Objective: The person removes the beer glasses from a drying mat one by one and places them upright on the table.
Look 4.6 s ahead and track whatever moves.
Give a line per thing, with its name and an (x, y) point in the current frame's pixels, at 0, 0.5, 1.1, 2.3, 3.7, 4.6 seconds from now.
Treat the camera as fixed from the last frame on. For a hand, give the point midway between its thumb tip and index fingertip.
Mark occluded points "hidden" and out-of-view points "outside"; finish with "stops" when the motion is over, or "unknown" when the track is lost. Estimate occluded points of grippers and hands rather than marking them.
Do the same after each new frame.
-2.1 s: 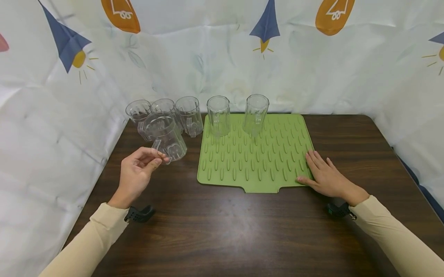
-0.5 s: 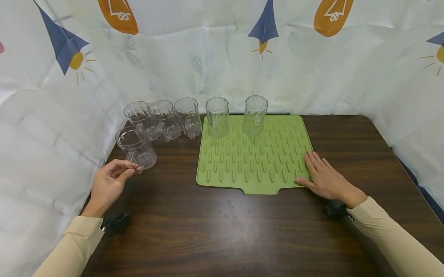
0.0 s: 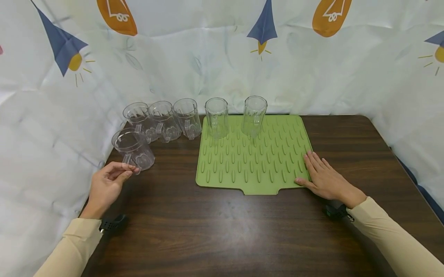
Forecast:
left hand: (122, 172) (121, 173) (110, 167) (116, 140) (197, 128) (237, 135)

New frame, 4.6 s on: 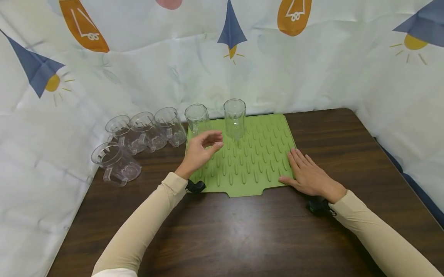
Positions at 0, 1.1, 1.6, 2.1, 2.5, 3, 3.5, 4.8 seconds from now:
clear beer glass with handle: (235, 119) (235, 119) (235, 119) (234, 117) (235, 119) (234, 122) (238, 125) (230, 128)
left hand: (215, 139) (230, 131) (232, 130) (231, 132) (229, 134) (226, 136) (226, 140) (210, 150)

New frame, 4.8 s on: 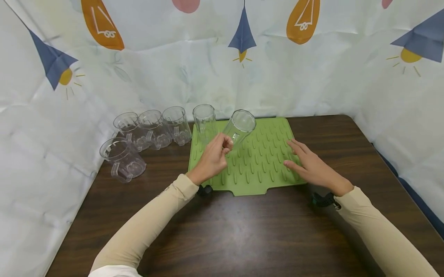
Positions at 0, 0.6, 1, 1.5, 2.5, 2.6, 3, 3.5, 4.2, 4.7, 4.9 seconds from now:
clear beer glass with handle: (238, 129) (236, 131) (234, 132) (234, 138) (232, 144) (232, 144) (233, 143) (233, 144) (240, 139) (244, 135) (246, 134)
left hand: (219, 149) (217, 154) (218, 156) (221, 159) (226, 165) (226, 165) (228, 165) (231, 165) (220, 151) (214, 155) (215, 155)
right hand: (281, 152) (275, 141) (268, 139) (259, 136) (245, 141) (244, 141) (245, 141) (246, 141) (253, 137) (258, 133) (259, 132)

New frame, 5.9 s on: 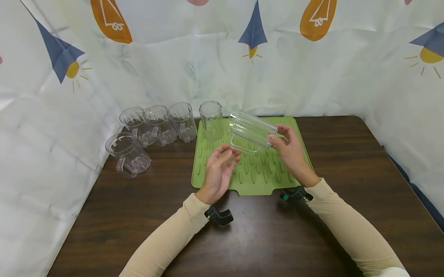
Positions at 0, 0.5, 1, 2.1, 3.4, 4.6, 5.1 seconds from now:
clear beer glass with handle: (253, 129) (250, 129) (249, 128) (246, 127) (225, 116) (190, 124) (173, 132)
left hand: (223, 149) (225, 147) (227, 144) (225, 143) (203, 138) (170, 146) (158, 155)

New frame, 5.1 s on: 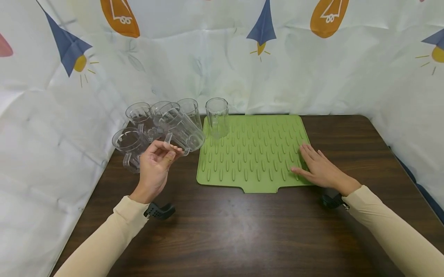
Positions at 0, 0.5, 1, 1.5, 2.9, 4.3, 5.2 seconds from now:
clear beer glass with handle: (180, 129) (170, 137) (166, 141) (164, 143) (161, 147) (164, 148) (164, 148)
left hand: (166, 151) (159, 159) (155, 162) (152, 163) (149, 168) (140, 151) (183, 134)

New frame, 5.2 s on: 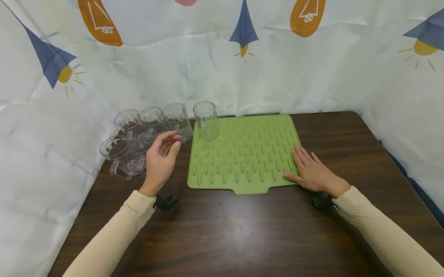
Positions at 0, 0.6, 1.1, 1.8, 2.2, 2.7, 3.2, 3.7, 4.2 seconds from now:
left hand: (169, 138) (185, 134) (190, 131) (195, 131) (196, 131) (198, 131) (199, 134) stops

